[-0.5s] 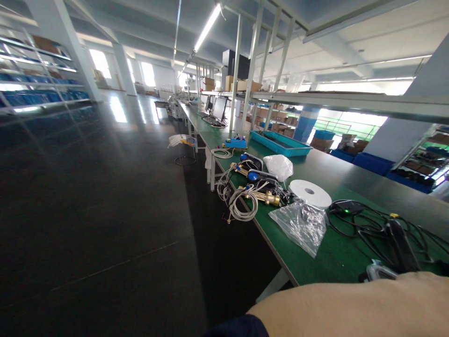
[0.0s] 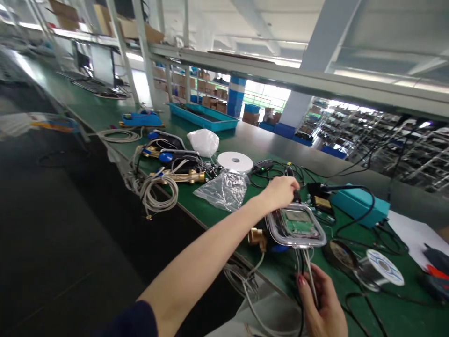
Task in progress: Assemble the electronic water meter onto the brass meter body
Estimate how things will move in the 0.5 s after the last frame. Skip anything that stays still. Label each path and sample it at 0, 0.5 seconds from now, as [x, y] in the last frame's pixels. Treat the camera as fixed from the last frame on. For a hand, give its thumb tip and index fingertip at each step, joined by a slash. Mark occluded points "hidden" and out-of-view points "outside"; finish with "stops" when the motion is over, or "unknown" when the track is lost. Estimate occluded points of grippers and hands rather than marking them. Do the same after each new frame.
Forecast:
left hand: [292, 188]/[299, 191] [250, 191]/[251, 191]

